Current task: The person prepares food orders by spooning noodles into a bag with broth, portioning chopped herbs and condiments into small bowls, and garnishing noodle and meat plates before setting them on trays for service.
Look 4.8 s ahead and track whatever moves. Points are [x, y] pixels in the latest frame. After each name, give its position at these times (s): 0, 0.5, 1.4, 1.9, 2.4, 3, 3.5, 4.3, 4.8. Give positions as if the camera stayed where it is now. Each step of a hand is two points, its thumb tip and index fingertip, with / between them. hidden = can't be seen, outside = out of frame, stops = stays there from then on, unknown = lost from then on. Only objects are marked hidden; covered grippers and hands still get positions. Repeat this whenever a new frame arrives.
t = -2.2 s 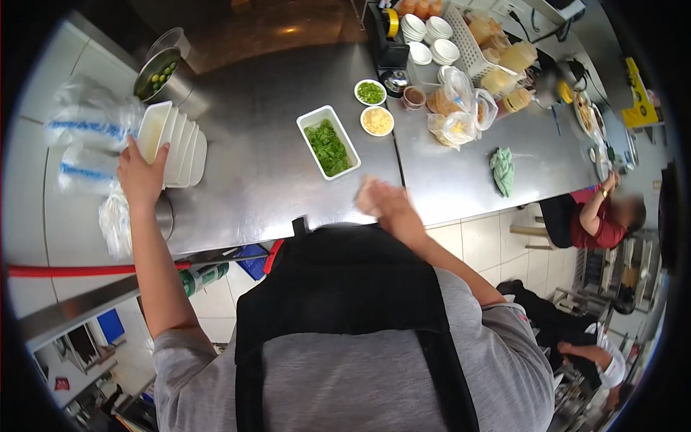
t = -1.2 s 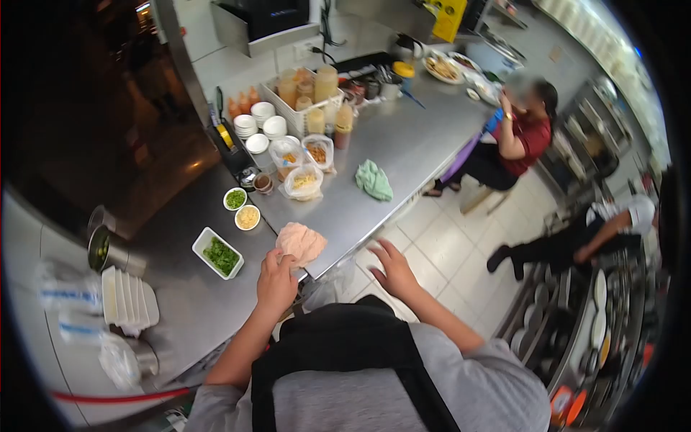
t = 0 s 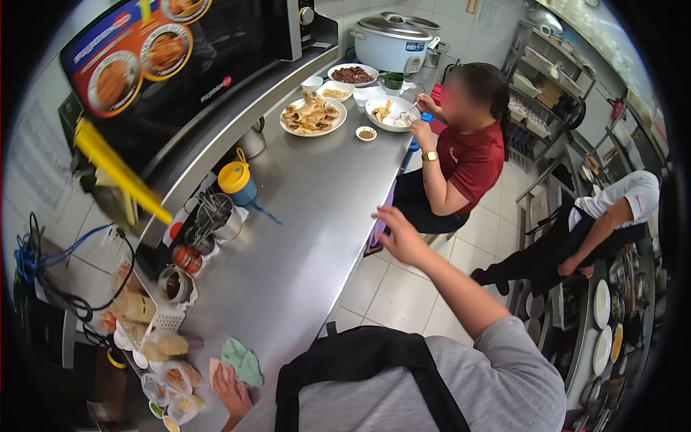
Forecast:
pink cloth: [217, 374] [232, 360] [263, 344] [266, 341] [257, 352] [247, 364] stops
round white bowl: [312, 83] hidden hidden [323, 88] [270, 371] outside outside stops
left hand: [246, 386]/[228, 367] [256, 341]/[235, 344] [286, 319]/[272, 325] [287, 331]/[272, 340] outside outside outside outside outside
right hand: [377, 236]/[375, 217] [326, 95]/[323, 85] [307, 89]/[310, 83] [330, 91]/[324, 88] [296, 366]/[288, 375] outside outside outside outside

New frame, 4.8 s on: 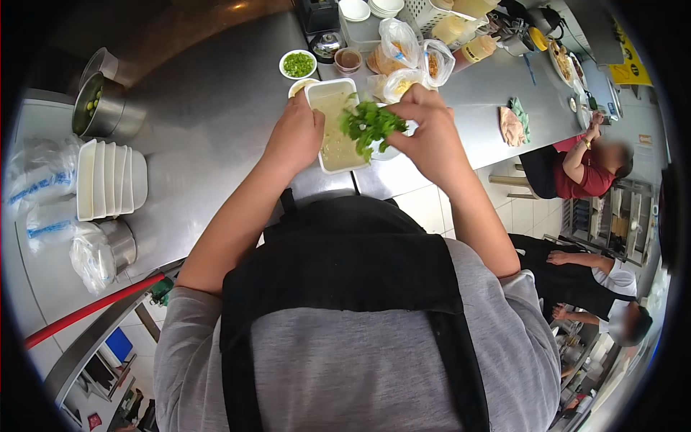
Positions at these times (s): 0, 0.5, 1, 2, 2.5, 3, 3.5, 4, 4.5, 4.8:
white rectangular plastic tub: [338, 125] [320, 142] [280, 154] [277, 148] [277, 148] [277, 148] [277, 148] [283, 156] [272, 197] [272, 305]
pink cloth: [511, 125] [511, 125] [511, 125] [508, 120] [408, 170] [395, 175] [431, 148] [432, 142] stops
round white bowl: [387, 140] [387, 140] [387, 140] [389, 131] [394, 136] [393, 132] [386, 126] stops
bunch of green leafy herbs: [370, 124] [379, 129] [380, 130] [383, 131] [391, 135] [390, 131] [382, 126] stops
left hand: [317, 111]/[312, 90] [295, 128]/[292, 112] [265, 151]/[262, 146] [364, 128]/[361, 114] [374, 134]/[375, 110] [374, 134]/[377, 107] [367, 143]/[352, 119] [242, 164]/[277, 127] [283, 231]/[244, 209] [299, 316]/[270, 324]
right hand: [387, 138]/[384, 116] [392, 139]/[386, 117] [400, 131]/[402, 117] [506, 126]/[508, 119] [414, 137]/[416, 133] [404, 148]/[399, 157] [458, 134]/[461, 122] [414, 138]/[421, 118] [411, 132]/[414, 107] [328, 192]/[306, 184]

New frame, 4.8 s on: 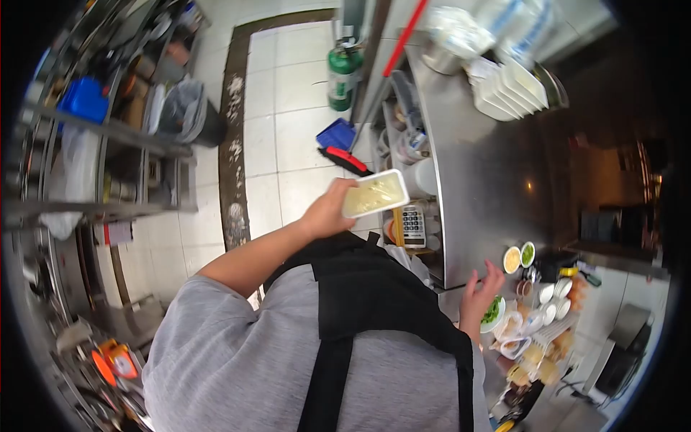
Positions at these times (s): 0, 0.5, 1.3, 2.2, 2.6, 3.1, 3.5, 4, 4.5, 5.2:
white rectangular plastic tub: [375, 193] [227, 184] [204, 132] [344, 151] [548, 83] [535, 77] stops
pink cloth: [458, 347] [458, 347] [458, 347] [458, 347] [458, 347] [458, 347] [458, 347] [454, 345] [441, 373] [474, 379]
round white bowl: [491, 312] [491, 312] [491, 312] [491, 312] [491, 312] [491, 312] [490, 306] [507, 295] stops
bunch of green leafy herbs: [491, 311] [491, 311] [491, 311] [491, 311] [491, 311] [491, 311] [491, 303] [506, 293] stops
left hand: [354, 219]/[356, 184] [230, 199]/[218, 194] [193, 132]/[200, 135] [325, 166]/[335, 131] [527, 95]/[537, 57] [523, 83]/[529, 55] [483, 190]/[513, 187] [477, 252]/[500, 252] [483, 266]/[497, 263] [503, 293]/[506, 279]
right hand: [475, 274]/[488, 260] [425, 212]/[452, 188] [437, 212]/[467, 196] [420, 209]/[452, 186] [429, 224]/[442, 204] [472, 352]/[484, 361] [481, 323]/[481, 323] [487, 341]/[484, 357] [455, 372]/[464, 384] [482, 377]/[492, 382]

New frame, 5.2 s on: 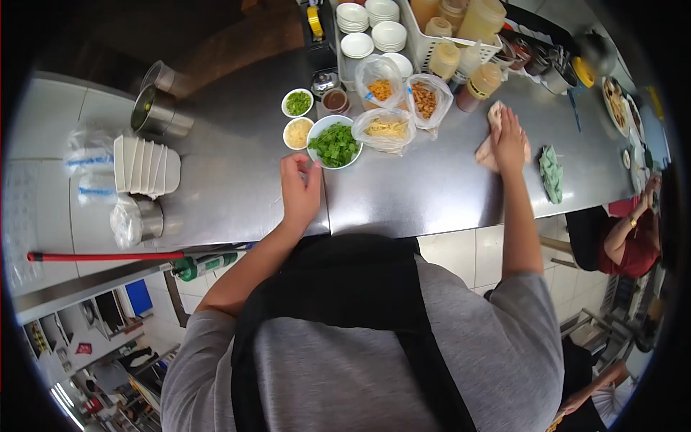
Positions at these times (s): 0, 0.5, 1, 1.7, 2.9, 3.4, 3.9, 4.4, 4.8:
pink cloth: [497, 138] [474, 166] stops
round white bowl: [335, 143] [341, 175] [221, 344] [235, 424] [229, 418] [232, 420] [289, 410] [262, 395] [221, 355]
bunch of green leafy herbs: [335, 144] [334, 178] [218, 350] [234, 424] [228, 418] [231, 421] [287, 410] [261, 396] [222, 357]
left hand: [321, 163]/[306, 157] [318, 194]/[319, 186] [211, 354]/[204, 338] [237, 425]/[237, 425] [230, 420]/[233, 422] [234, 422]/[235, 423] [289, 413]/[293, 416] [266, 400]/[259, 400] [218, 359]/[215, 349]
right hand: [494, 126]/[504, 109] [389, 219]/[393, 195] [214, 342]/[221, 339] [211, 420]/[215, 419] [216, 431]/outside outside/[217, 431] [223, 424]/[218, 416] [282, 283]/[285, 274] [317, 326]/[315, 321]

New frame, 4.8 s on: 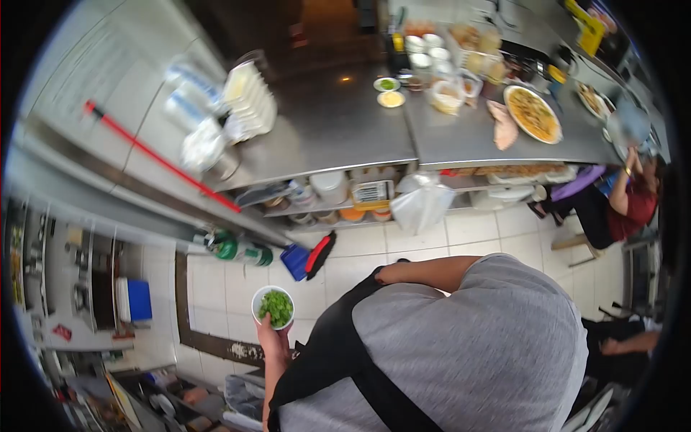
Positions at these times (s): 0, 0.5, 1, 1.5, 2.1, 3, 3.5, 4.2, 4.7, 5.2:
green cloth: hidden hidden hidden [566, 116] [566, 116] [542, 95] [550, 105] [563, 135] [562, 142] [547, 146]
round white bowl: [273, 308] [397, 145] [422, 111] stops
bunch of green leafy herbs: [275, 308] [398, 147] [424, 112] stops
left hand: [266, 314]/[262, 305] [385, 141]/[384, 143] [412, 103]/[412, 112] [499, 123]/[499, 115] [511, 94]/[506, 92] [505, 102]/[504, 100] [504, 102]/[501, 99] [508, 112]/[503, 111] [509, 116]/[504, 113] [528, 134]/[523, 135]
right hand: [385, 289]/[381, 286] [474, 197]/[472, 196] [500, 140]/[501, 138] [534, 138]/[532, 135] [559, 120]/[560, 115] [538, 100]/[537, 97] [546, 111]/[547, 108] [558, 135]/[562, 138] [559, 142]/[559, 148] [547, 143]/[541, 144]

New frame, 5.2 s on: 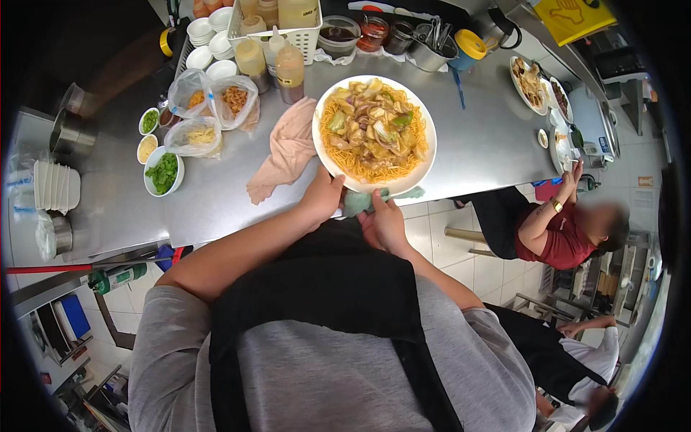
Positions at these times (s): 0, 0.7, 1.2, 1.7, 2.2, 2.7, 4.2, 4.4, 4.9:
green cloth: [369, 200] [267, 167] [260, 162] [260, 162] [242, 171] [258, 178] stops
small bowl of chopped scallions: [149, 121] [149, 121] [149, 121] [149, 121] [149, 121] [149, 121] [418, 123] [429, 109] [442, 116]
left hand: [339, 174]/[338, 167] [247, 186]/[247, 162] [238, 186]/[246, 162] [244, 182]/[251, 156] [170, 191]/[155, 177] [135, 143]/[127, 132] [229, 203]/[221, 177] stops
right hand: [378, 189]/[369, 185] [381, 47]/[367, 31] [399, 52]/[381, 49] [421, 89]/[414, 85] [257, 171]/[246, 160] [244, 188]/[234, 160] [431, 99]/[409, 97] [442, 88]/[421, 84] [450, 95]/[431, 94]

